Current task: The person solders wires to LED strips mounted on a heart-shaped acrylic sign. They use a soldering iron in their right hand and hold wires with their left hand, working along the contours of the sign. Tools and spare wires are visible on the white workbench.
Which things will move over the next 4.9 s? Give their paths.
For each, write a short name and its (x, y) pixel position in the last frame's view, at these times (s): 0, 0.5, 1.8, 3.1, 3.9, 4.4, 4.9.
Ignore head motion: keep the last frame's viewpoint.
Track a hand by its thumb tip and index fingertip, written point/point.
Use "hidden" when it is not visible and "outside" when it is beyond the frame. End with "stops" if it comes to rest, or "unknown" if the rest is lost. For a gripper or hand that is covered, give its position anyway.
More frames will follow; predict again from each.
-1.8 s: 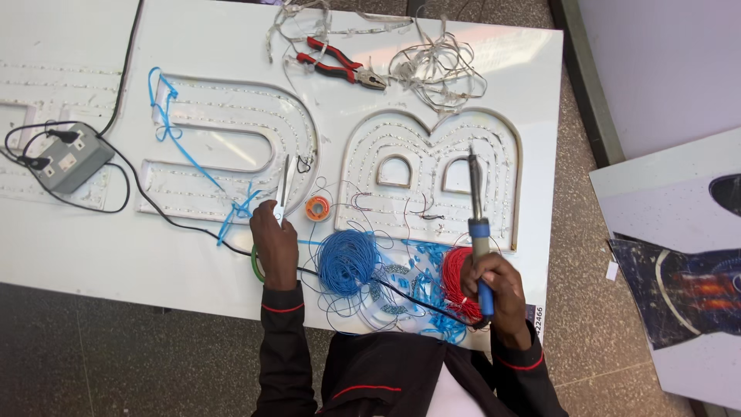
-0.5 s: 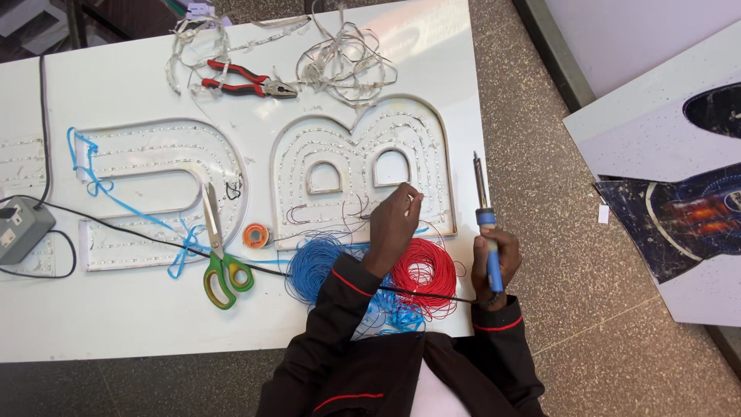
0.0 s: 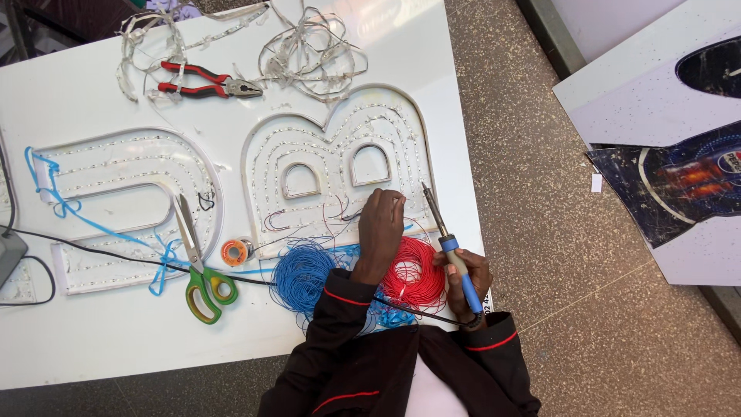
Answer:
blue-handled soldering iron: (450, 248) (449, 232) (446, 208) stops
thin solder wire: (318, 224) (316, 223) (308, 224) (316, 239) stops
left hand: (401, 197)/(400, 198) (397, 176)/(395, 179) (364, 159)/(369, 154) (415, 239)/(419, 224) (423, 247)/(421, 230) (423, 248)/(421, 231) (412, 245)/(414, 223)
right hand: (451, 265)/(455, 253) (448, 235)/(455, 238) (445, 210)/(449, 213) stops

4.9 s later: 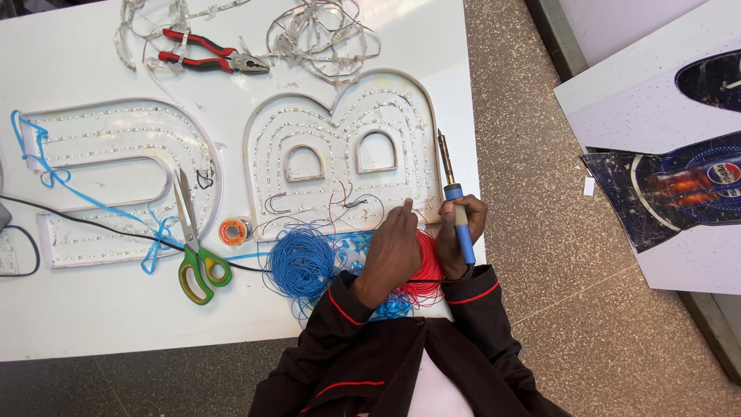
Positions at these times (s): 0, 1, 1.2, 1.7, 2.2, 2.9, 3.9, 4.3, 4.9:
left hand: (414, 235)/(417, 212) (410, 187)/(414, 171) (409, 190)/(415, 175) (409, 191)/(414, 175) (408, 177)/(414, 151) (412, 182)/(415, 175) (411, 183)/(415, 174) (407, 174)/(406, 151) (410, 183)/(413, 167)

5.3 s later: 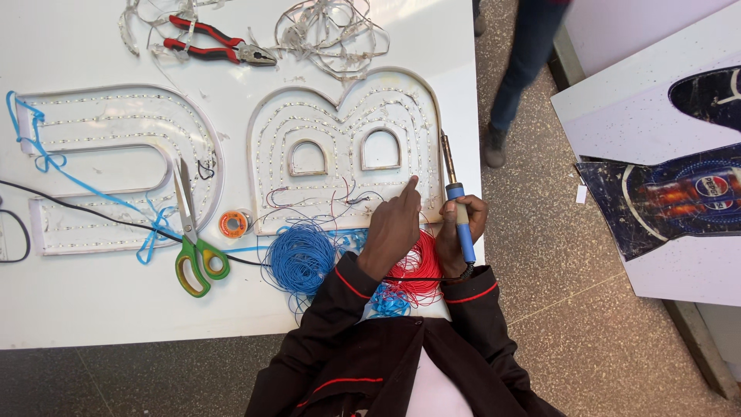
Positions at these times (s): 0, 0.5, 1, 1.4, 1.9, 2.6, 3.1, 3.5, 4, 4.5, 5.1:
thin solder wire: (317, 217) (321, 204) (320, 182) stops
left hand: (417, 205)/(418, 194) (401, 148)/(398, 148) (412, 133)/(407, 137) (415, 137)/(409, 141) (413, 138)/(409, 142) stops

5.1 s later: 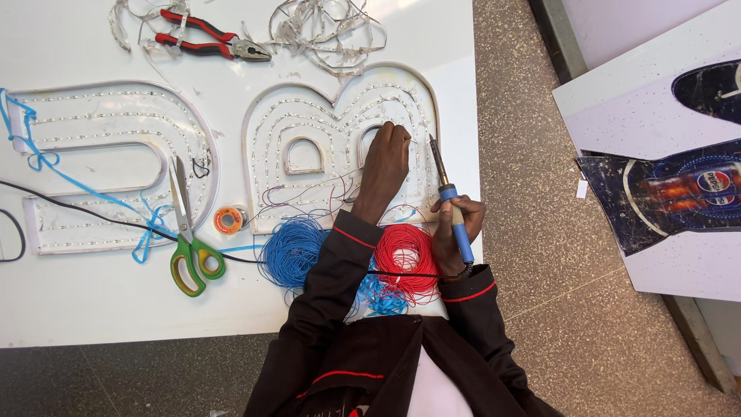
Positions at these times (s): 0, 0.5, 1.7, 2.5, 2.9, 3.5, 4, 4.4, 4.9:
thin solder wire: (317, 184) (318, 195) (293, 209) (312, 213) (314, 217) (319, 219) stops
left hand: (406, 140)/(406, 141) (403, 144)/(404, 141) (357, 138)/(356, 137) (415, 205)/(416, 196) (433, 219)/(432, 206) (427, 239)/(424, 217) (426, 241)/(426, 221) stops
right hand: (451, 204)/(454, 205) (450, 204)/(455, 205) (446, 222)/(448, 193) (440, 224)/(446, 191) (438, 216)/(440, 190) (441, 217)/(442, 195) (446, 221)/(450, 198) (446, 217)/(452, 195) (444, 214)/(449, 193)

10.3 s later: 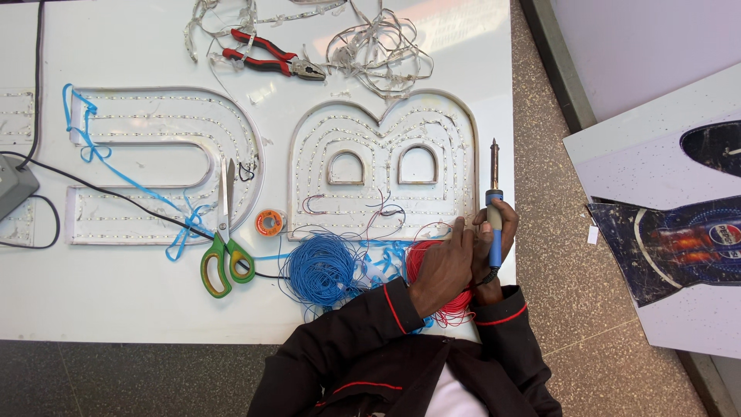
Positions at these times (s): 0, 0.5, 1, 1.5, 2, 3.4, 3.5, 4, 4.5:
blue-handled soldering iron: (494, 203) (491, 202) (490, 201) (485, 217) stops
thin solder wire: (361, 232) (360, 232) (360, 231) (350, 225) (357, 193) stops
left hand: (462, 256)/(468, 235) (463, 252)/(467, 235) (463, 253)/(465, 237) (432, 173)/(430, 172) (448, 158)/(444, 158) stops
right hand: (488, 223)/(494, 201) (487, 221)/(491, 200) (487, 221)/(489, 202) (488, 225)/(482, 219) stops

